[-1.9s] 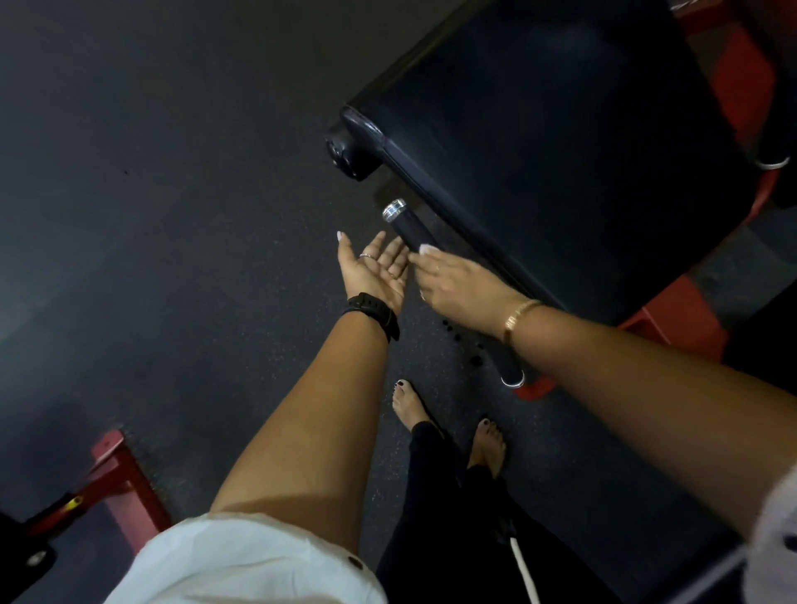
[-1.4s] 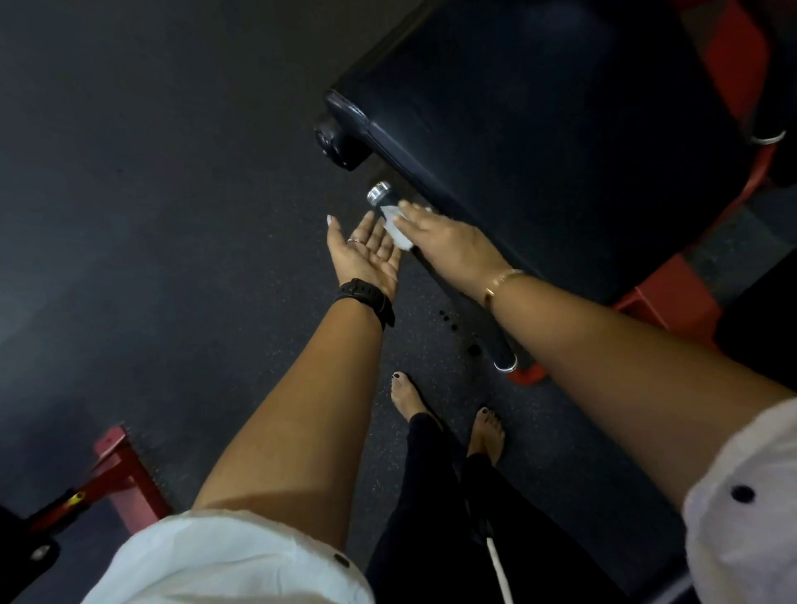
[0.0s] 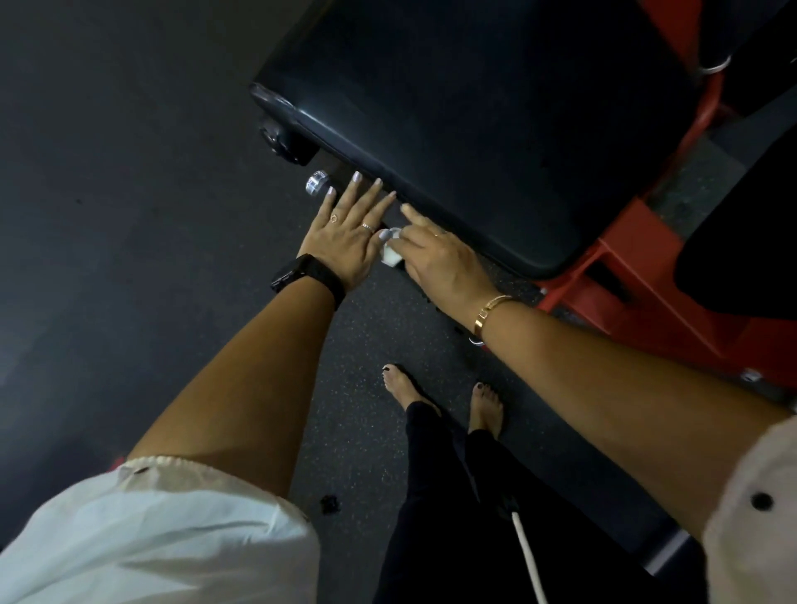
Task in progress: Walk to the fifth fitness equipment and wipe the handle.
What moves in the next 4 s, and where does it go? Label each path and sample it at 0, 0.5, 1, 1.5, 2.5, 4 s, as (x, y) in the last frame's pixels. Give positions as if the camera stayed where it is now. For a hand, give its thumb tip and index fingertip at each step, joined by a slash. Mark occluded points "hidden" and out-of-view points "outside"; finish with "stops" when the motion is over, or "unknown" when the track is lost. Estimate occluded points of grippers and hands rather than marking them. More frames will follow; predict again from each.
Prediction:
small white wipe: (392, 250) (389, 274) (393, 261) (417, 299) (435, 312) (369, 248)
left hand: (383, 228)/(385, 188) (384, 226)/(391, 194) (388, 232)/(388, 200) (404, 246)/(393, 214) (411, 254)/(404, 219) (311, 222)/(357, 207)
right hand: (412, 261)/(393, 245) (414, 281)/(397, 267) (408, 275)/(395, 259) (433, 305)/(421, 300) (465, 329)/(438, 310) (386, 259)/(374, 232)

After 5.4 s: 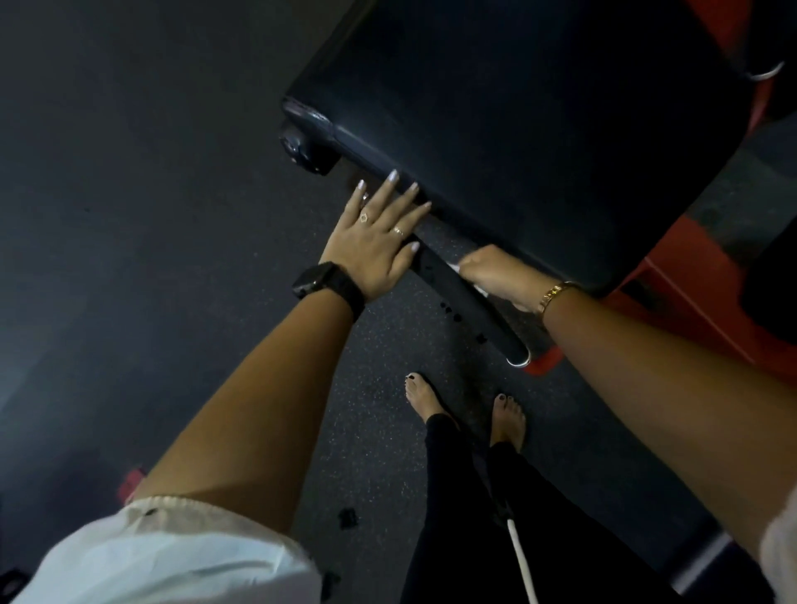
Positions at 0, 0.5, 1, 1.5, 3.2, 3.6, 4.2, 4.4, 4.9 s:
small white wipe: (457, 269) (468, 277) (434, 285) (444, 300) (483, 305) (531, 325) (509, 279) (528, 266) (631, 161)
left hand: (416, 243)/(420, 201) (427, 244)/(423, 198) (389, 254)/(396, 188) (396, 255)/(402, 194) (456, 306)/(468, 259) (485, 349)/(512, 306) (512, 287)/(522, 269) (522, 258)/(529, 242) (602, 117)/(616, 105)
right hand: (450, 269)/(458, 284) (471, 278)/(468, 287) (482, 304)/(439, 276) (490, 304)/(450, 282) (494, 331)/(465, 317) (547, 341)/(537, 315) (515, 278)/(505, 268) (537, 268)/(525, 246) (654, 161)/(654, 110)

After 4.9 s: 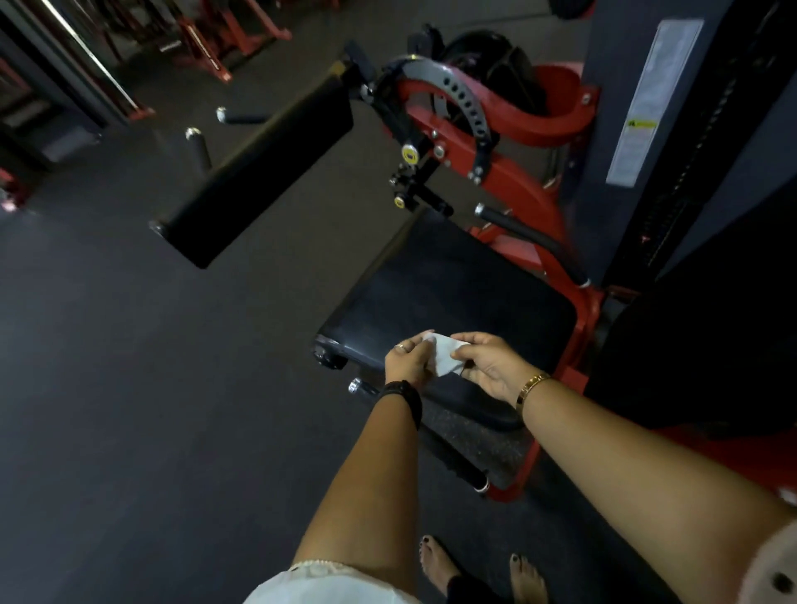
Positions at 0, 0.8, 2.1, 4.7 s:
small white wipe: (447, 354) (421, 278) (402, 196) (489, 207)
left hand: (432, 340)/(435, 336) (391, 260)/(398, 263) (387, 178)/(397, 184) (477, 198)/(486, 201)
right hand: (452, 353)/(449, 336) (426, 254)/(423, 257) (412, 179)/(407, 180) (498, 215)/(493, 205)

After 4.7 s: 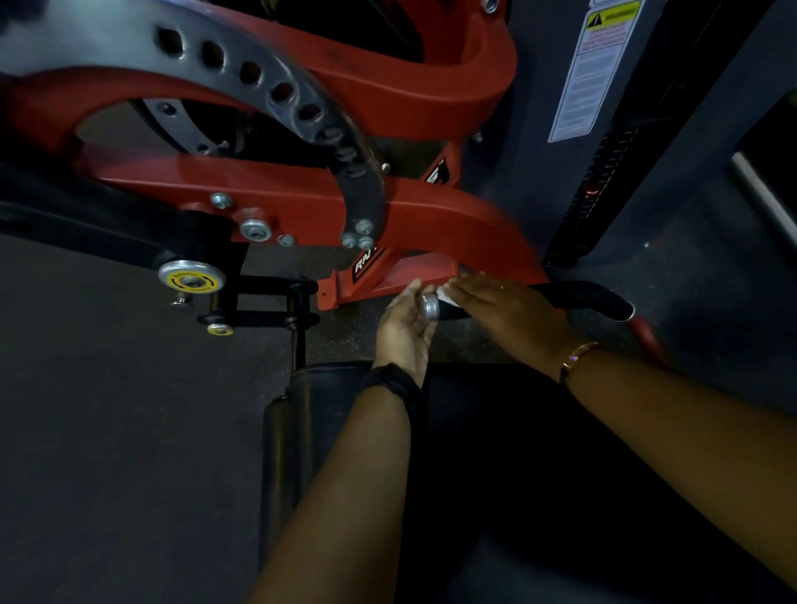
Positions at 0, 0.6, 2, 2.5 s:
small white wipe: (446, 295) (502, 309) (590, 282) (587, 281)
left hand: (413, 293)/(425, 283) (464, 334)/(433, 280) (580, 345)/(571, 281) (575, 341)/(566, 279)
right hand: (480, 306)/(449, 287) (540, 325)/(505, 300) (616, 294)/(591, 270) (619, 313)/(595, 285)

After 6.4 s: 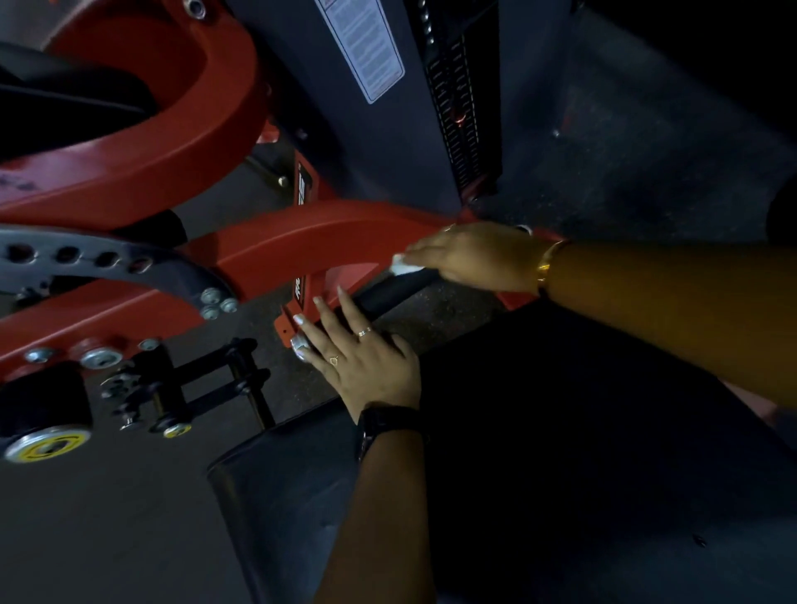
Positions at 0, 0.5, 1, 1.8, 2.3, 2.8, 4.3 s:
small white wipe: hidden hidden (419, 270) (516, 237) (470, 227) (475, 225) (476, 245)

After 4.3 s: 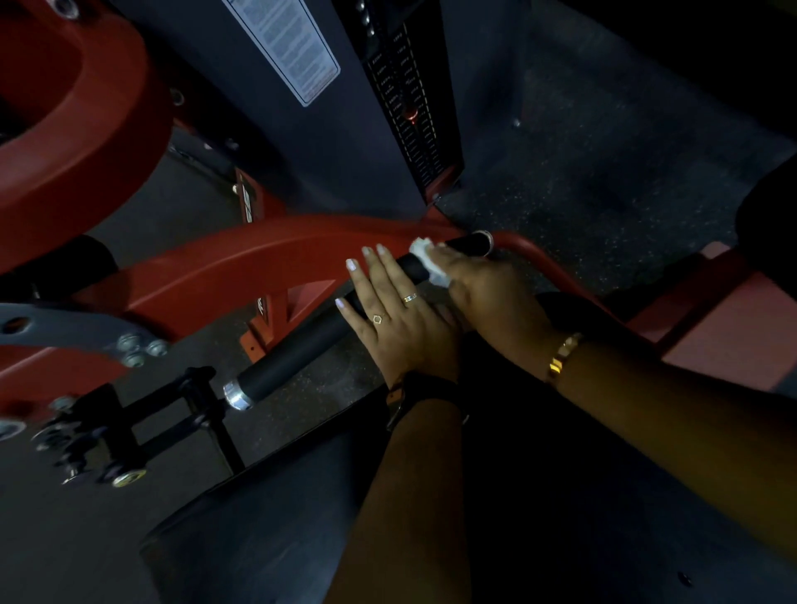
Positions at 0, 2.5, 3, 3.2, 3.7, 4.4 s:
small white wipe: (430, 260) hidden hidden hidden hidden (349, 289)

